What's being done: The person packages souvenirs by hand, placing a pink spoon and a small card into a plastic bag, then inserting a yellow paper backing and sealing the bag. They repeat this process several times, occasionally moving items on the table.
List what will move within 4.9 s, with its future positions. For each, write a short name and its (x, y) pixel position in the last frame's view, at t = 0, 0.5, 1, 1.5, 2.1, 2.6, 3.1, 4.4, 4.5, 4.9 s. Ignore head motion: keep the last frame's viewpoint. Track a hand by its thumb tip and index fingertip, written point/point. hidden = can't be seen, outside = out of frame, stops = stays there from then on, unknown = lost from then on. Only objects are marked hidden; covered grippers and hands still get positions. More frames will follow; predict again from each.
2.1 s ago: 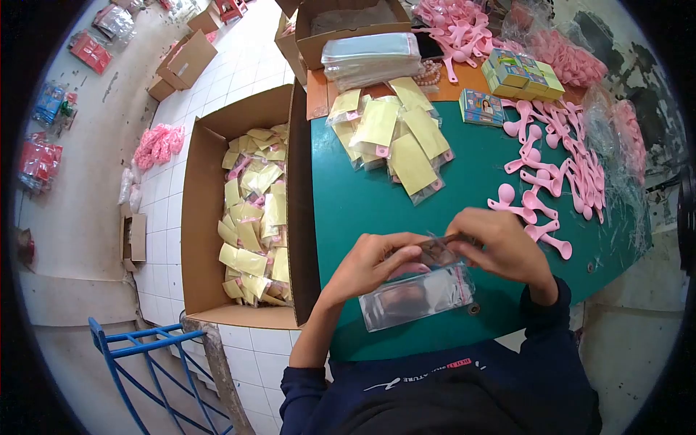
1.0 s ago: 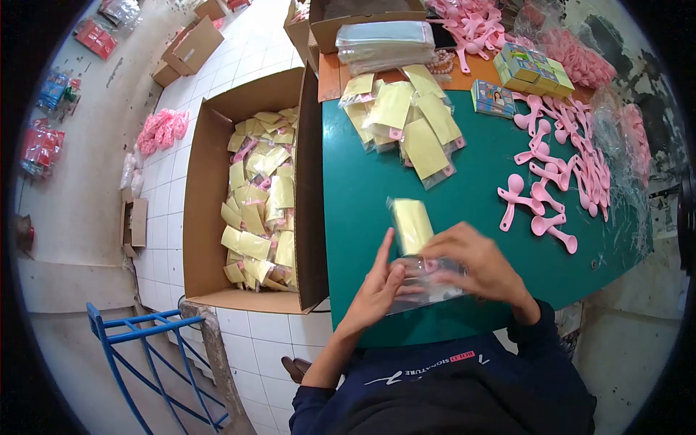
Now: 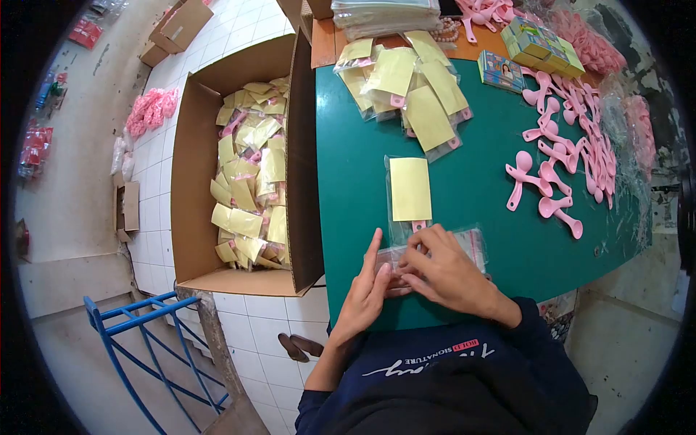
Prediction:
clear plastic bag: (409, 203) (408, 208) (413, 209) (418, 216) (421, 216) (418, 215) (417, 219) (401, 83) stops
picture card with yellow back: (410, 189) (409, 195) (412, 196) (418, 206) (421, 210) (418, 210) (416, 212) (399, 78) stops
pink plastic spoon: (419, 224) (422, 228) (426, 231) (432, 241) (441, 245) (439, 245) (437, 246) (419, 108) stops
pink plastic spoon: (530, 178) (530, 178) (530, 178) (530, 178) (530, 178) (530, 178) (530, 178) (496, 207) (495, 203) (485, 206)
left hand: (389, 267)/(373, 232) (389, 268)/(373, 228) (412, 254)/(396, 213) (408, 268)/(420, 256) (419, 263)/(413, 256) (411, 253)/(401, 243) (409, 254)/(397, 227) (435, 223)/(429, 210) (436, 224)/(430, 210) (425, 215)/(423, 206)
right hand: (410, 275)/(409, 259) (411, 282)/(415, 271) (556, 216)/(564, 205) (446, 253)/(442, 241) (450, 248)/(451, 245) (447, 232)/(453, 233) (448, 236)/(439, 216) (524, 207)/(529, 192) (524, 207)/(531, 190) (516, 204)/(520, 187)

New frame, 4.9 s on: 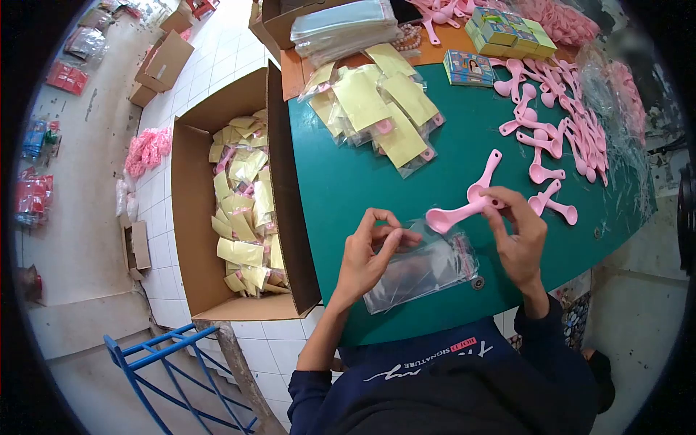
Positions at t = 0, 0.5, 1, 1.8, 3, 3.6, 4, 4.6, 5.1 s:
clear plastic bag: (411, 241) (407, 238) (406, 237) (408, 218) (406, 244) (400, 257) (397, 261) (418, 259) (418, 258)
pink plastic spoon: (462, 212) (460, 204) (452, 205) (408, 219) (407, 244) (399, 254) (396, 259) (423, 268) (417, 267)
picture card with yellow back: hidden hidden hidden hidden (448, 213) (448, 218) (450, 222) (424, 248) (407, 253)
left hand: (400, 231)/(398, 222) (406, 232)/(405, 210) (404, 230)/(403, 208) (396, 211)/(418, 204) (404, 221)/(417, 230) (399, 231)/(418, 229) (395, 235)/(416, 234) (416, 260)/(395, 198) (391, 277)/(374, 223)
right hand: (488, 207)/(490, 190) (490, 196)/(493, 175) (480, 198)/(482, 173) (449, 217)/(442, 191) (477, 197)/(472, 185) (493, 198)/(493, 185) (491, 205)/(489, 193) (438, 251)/(447, 240) (438, 252)/(451, 247)

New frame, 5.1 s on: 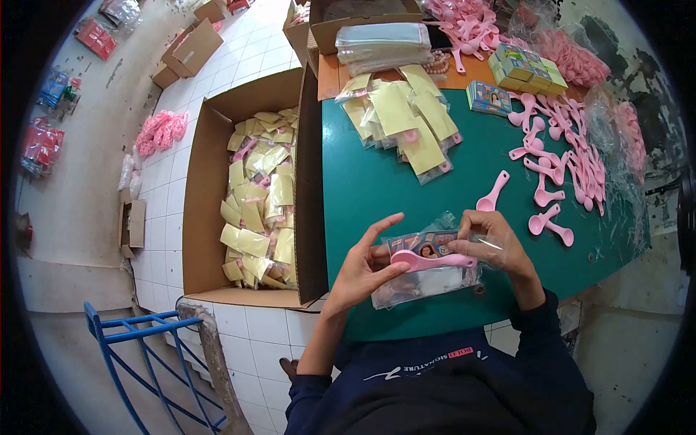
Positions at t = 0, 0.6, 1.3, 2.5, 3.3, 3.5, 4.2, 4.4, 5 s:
clear plastic bag: (433, 251) (428, 229) (404, 237) (407, 240) (405, 243) (405, 243) (268, 191) hidden hidden
pink plastic spoon: (431, 261) (434, 238) (420, 256) (425, 263) (428, 265) (426, 265) (293, 204) hidden hidden
picture card with yellow back: (423, 246) (423, 222) (402, 228) (405, 232) (403, 237) (402, 237) (264, 187) hidden hidden
left hand: (407, 266)/(394, 217) (391, 257)/(366, 223) (400, 290)/(385, 254) (399, 287)/(413, 276) (402, 277)/(397, 275) (400, 272)/(391, 266) (275, 237)/(253, 218) (400, 246)/(397, 226) (429, 237)/(425, 226)
right hand: (452, 246)/(463, 244) (441, 250)/(448, 233) (416, 301)/(417, 287) (431, 280)/(432, 267) (434, 256)/(439, 255) (432, 256)/(438, 253) (505, 193)/(495, 172) (510, 200)/(507, 187) (518, 202)/(517, 189)

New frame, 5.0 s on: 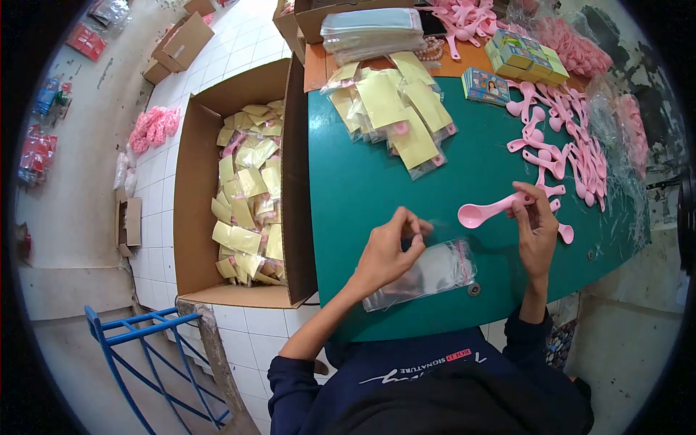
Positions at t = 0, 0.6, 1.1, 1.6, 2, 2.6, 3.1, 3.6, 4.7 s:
clear plastic bag: (433, 234) (425, 249) (408, 224) (379, 227) (393, 227) (412, 241) (403, 241) (417, 236) (413, 206)
pink plastic spoon: (493, 209) (452, 240) (409, 231) (387, 235) (393, 229) (409, 242) (406, 237) (417, 237) (411, 211)
picture card with yellow back: hidden hidden (484, 76) (489, 84) (469, 107) (461, 207) (436, 208) (432, 219) (392, 197)
left hand: (421, 237)/(416, 225) (435, 245)/(437, 216) (400, 217)/(421, 220) (372, 226)/(389, 207) (358, 214)/(379, 207) (393, 218)/(406, 219) (382, 215)/(396, 212) (398, 209)/(408, 191) (374, 200)/(354, 159)
right hand: (516, 201)/(515, 186) (465, 228)/(469, 203) (506, 162)/(446, 163) (502, 81)/(513, 79) (494, 101)/(492, 94) (484, 184)/(486, 170) (462, 189)/(465, 175) (453, 211)/(459, 190) (453, 208)/(438, 191)

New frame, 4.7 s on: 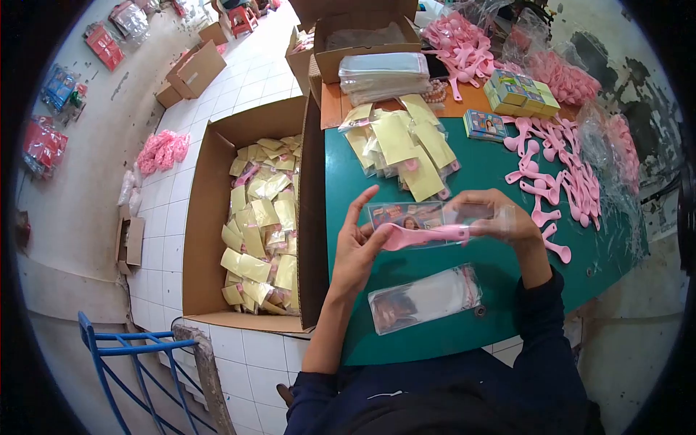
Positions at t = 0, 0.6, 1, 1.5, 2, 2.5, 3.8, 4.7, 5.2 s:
clear plastic bag: (430, 225) (409, 244) (409, 245) (407, 258) (404, 255) (409, 266) (402, 264) (411, 134) (411, 134)
pink plastic spoon: (424, 235) (425, 263) (425, 264) (424, 280) (420, 277) (425, 290) (421, 289) (419, 155) (419, 155)
picture card with yellow back: (411, 219) (407, 235) (406, 235) (406, 249) (404, 243) (406, 256) (402, 258) (410, 129) (410, 129)
pink plastic spoon: (552, 214) (552, 214) (552, 214) (552, 214) (552, 214) (552, 214) (552, 214) (551, 217) (487, 266)
left hand: (392, 225)/(373, 190) (401, 295)/(385, 267) (403, 302)/(391, 270) (404, 289)/(387, 256) (399, 286)/(408, 279) (396, 302)/(399, 288) (397, 290)/(392, 272) (444, 281)/(444, 268) (429, 273)/(425, 268)
right hand: (462, 229)/(448, 216) (432, 298)/(426, 270) (416, 309)/(416, 297) (417, 327)/(420, 318) (491, 246)/(488, 221) (442, 291)/(440, 283) (434, 282)/(426, 263) (560, 224)/(560, 216) (499, 258)/(505, 250)

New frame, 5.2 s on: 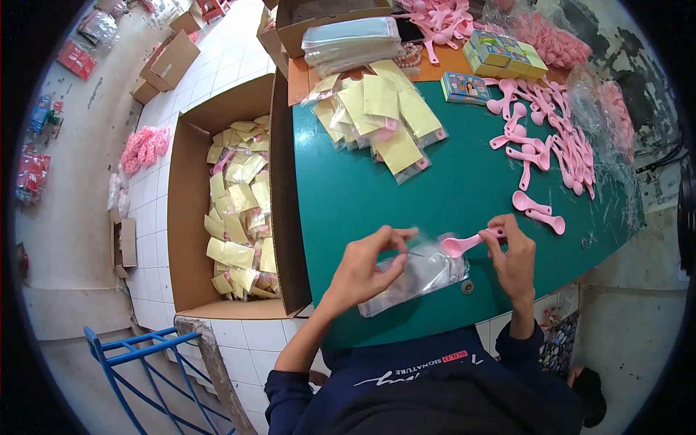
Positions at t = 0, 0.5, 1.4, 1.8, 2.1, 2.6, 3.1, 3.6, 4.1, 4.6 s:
clear plastic bag: (413, 259) (404, 262) (403, 234) (363, 234) (376, 240) (380, 227) (414, 249) (414, 258) (414, 238) (382, 241)
pink plastic spoon: (471, 241) (454, 239) (403, 240) (371, 247) (377, 251) (373, 231) (407, 258) (396, 270) (401, 242) (398, 261)
picture card with yellow back: (465, 86) (465, 86) (465, 86) (464, 86) (469, 86) (439, 186) (427, 234) (404, 255) (405, 232) (381, 231)
left hand: (406, 253)/(400, 248) (403, 255)/(393, 236) (400, 211)/(418, 212) (343, 206)/(373, 210) (357, 210)/(385, 221) (389, 194)/(407, 206) (424, 235)/(413, 190) (385, 266)/(372, 208) (372, 257)/(345, 215) (375, 301)/(362, 265)
right hand: (484, 232)/(491, 223) (485, 223)/(500, 208) (456, 250)/(436, 212) (473, 85)/(483, 83) (482, 87)/(493, 78) (467, 172)/(461, 157) (428, 245)/(426, 226) (439, 248)/(456, 245) (429, 247)/(434, 229) (402, 307)/(396, 291)

